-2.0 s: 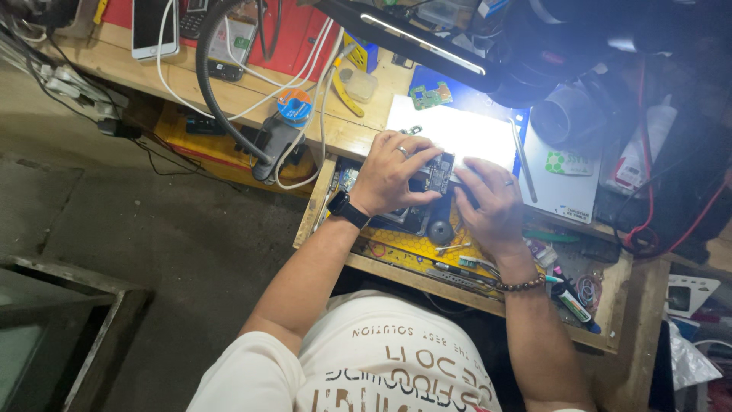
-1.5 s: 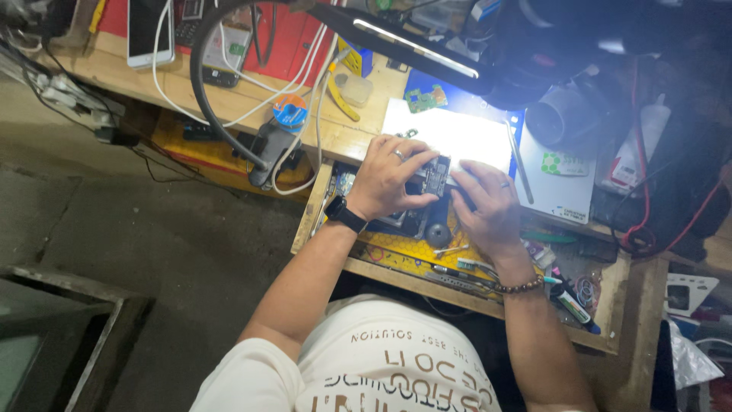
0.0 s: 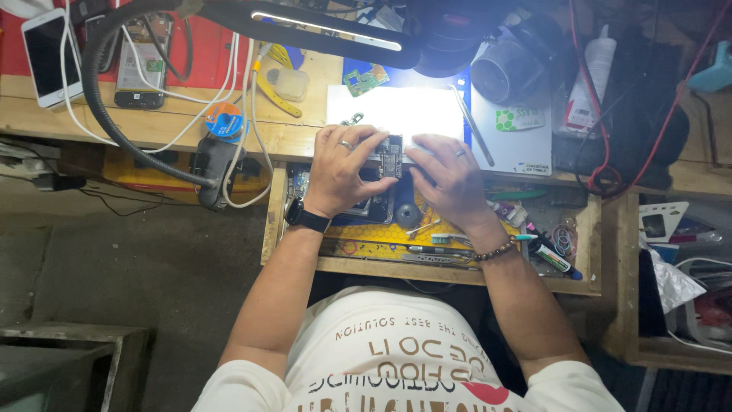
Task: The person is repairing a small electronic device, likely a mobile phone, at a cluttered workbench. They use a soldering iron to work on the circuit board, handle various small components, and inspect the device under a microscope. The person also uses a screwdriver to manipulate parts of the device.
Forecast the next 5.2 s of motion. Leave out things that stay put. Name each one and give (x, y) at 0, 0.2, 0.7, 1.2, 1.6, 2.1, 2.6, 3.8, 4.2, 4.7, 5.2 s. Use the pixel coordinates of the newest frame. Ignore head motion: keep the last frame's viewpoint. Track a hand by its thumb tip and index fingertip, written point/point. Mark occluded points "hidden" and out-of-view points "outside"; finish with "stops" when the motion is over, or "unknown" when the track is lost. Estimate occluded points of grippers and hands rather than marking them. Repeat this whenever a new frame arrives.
dark phone logic board with copper patches: (388, 157) (389, 156) (384, 148) (324, 130) (326, 130) (369, 130) (415, 134) (416, 137) (418, 139) (411, 123) (412, 129)
left hand: (392, 181)/(386, 134) (393, 182)/(384, 127) (393, 174)/(372, 128) (285, 134)/(338, 129) (289, 134)/(340, 128) (385, 159)/(347, 109) (415, 163)/(400, 107) (415, 165)/(402, 114) (416, 166)/(403, 113) (410, 146)/(402, 88) (330, 67)/(327, 54)
right hand: (413, 172)/(409, 150) (413, 172)/(409, 150) (413, 173)/(409, 151) (414, 173)/(411, 154) (416, 172)/(416, 154) (433, 160)/(438, 142) (425, 169)/(422, 136) (424, 165)/(426, 127) (414, 179)/(436, 127) stops

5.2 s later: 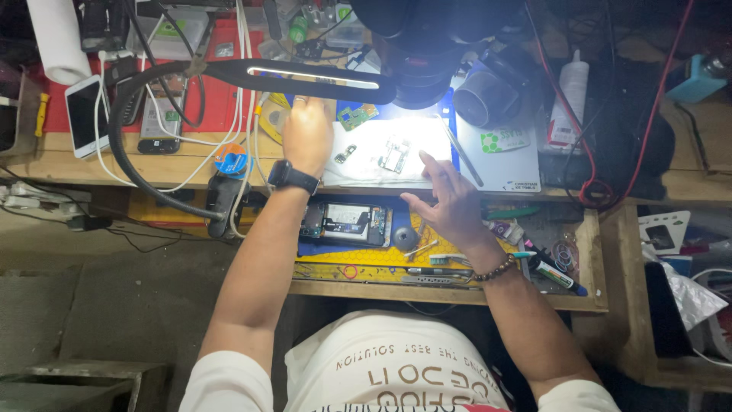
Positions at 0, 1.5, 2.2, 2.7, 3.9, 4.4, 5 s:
dark phone logic board with silver shields: hidden (382, 139) (403, 169) (403, 171) (348, 168) (351, 177) (349, 178)
green circuit board: (357, 116) (357, 116) (357, 116) (357, 116) (357, 116) (357, 116) (373, 117)
left hand: (323, 103)/(321, 93) (366, 155)/(372, 165) (386, 182)/(388, 160) (382, 179)/(385, 162) (334, 188)/(328, 165) (337, 193)/(332, 170) (335, 195)/(331, 173)
right hand: (403, 198)/(421, 151) (406, 189)/(425, 147) (418, 187)/(417, 178) (411, 183)/(416, 175) (388, 165)/(407, 124) (369, 130)/(384, 107) (374, 132)/(391, 120)

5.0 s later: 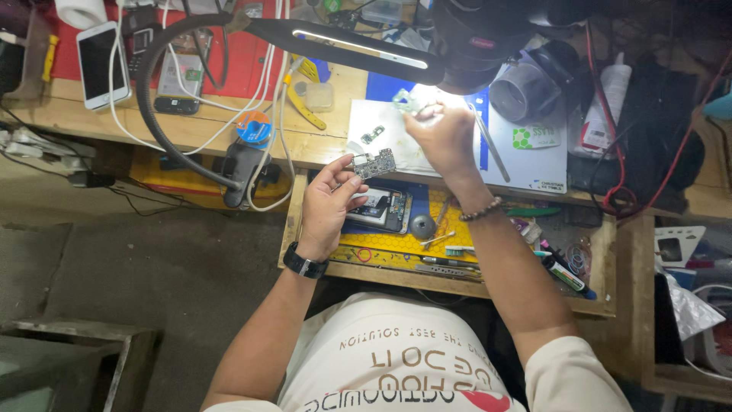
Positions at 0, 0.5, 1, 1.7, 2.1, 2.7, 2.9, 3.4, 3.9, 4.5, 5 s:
dark phone logic board with silver shields: (373, 164) (382, 167) (384, 169) (388, 171) (408, 147) (428, 128) (435, 126) (429, 134) (431, 134) (442, 129) (444, 129)
green circuit board: (406, 102) (446, 130) (444, 137) (404, 95) stops
left hand: (358, 180)/(353, 157) (366, 183)/(362, 159) (367, 185)/(365, 162) (370, 186)/(368, 162) (390, 163)/(387, 137) (420, 145)/(411, 124) (417, 125)/(415, 132) (408, 118)/(413, 133) (420, 139)/(424, 126) (426, 137)/(433, 120) (425, 141)/(434, 122)
right hand: (403, 117)/(422, 107) (465, 128)/(469, 128) (460, 138)/(463, 135) (411, 103)/(416, 100) (441, 144)/(434, 127) (445, 135)/(450, 114) (449, 134)/(455, 120) (433, 149)/(451, 129) (428, 152)/(442, 142) (445, 150)/(450, 139) (446, 152)/(449, 140)

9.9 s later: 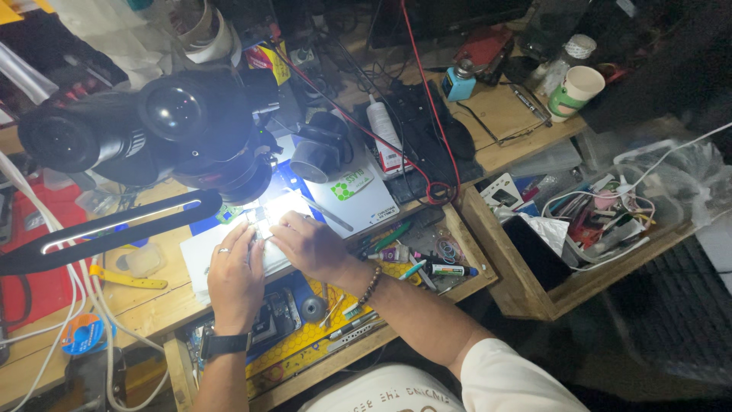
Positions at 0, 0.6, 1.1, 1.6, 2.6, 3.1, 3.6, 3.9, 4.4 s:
dark phone logic board with silver shields: (260, 220) (259, 218) (258, 216) (257, 215) (259, 214) (250, 220) (239, 227) (241, 231) (244, 232)
left hand: (260, 243)/(253, 228) (259, 239)/(252, 229) (260, 239)/(251, 227) (260, 239)/(253, 226) (262, 237)/(256, 224) (253, 243)/(247, 233) (255, 245)/(242, 241) (257, 241)/(248, 242) (236, 247)/(222, 232)

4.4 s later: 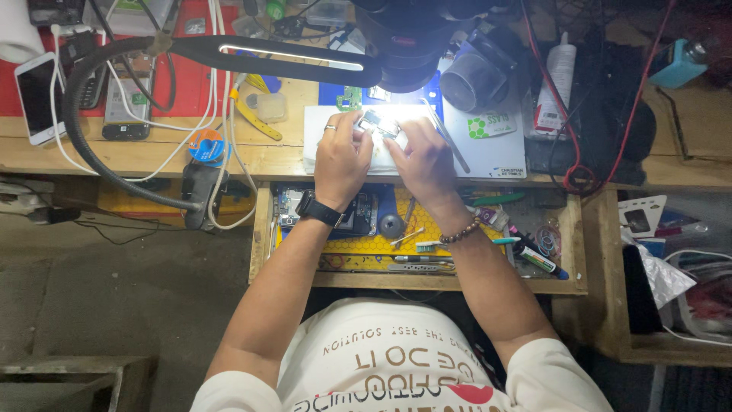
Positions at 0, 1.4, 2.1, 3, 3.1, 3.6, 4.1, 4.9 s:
dark phone logic board with silver shields: (380, 124) (417, 117) (412, 120) (410, 121) (410, 120) (409, 118) (388, 121) (391, 119)
left hand: (366, 134)/(361, 113) (393, 140)/(396, 127) (392, 141)/(394, 128) (391, 140)/(392, 129) (391, 140)/(392, 130) (390, 140)/(391, 129) (372, 143)/(373, 131) (375, 138)/(373, 132)
right hand: (385, 143)/(397, 126) (423, 134)/(430, 121) (422, 137)/(430, 127) (420, 136)/(429, 130) (420, 134)/(429, 133) (420, 133)/(430, 130) (402, 135)/(408, 118) (406, 129)/(409, 126)

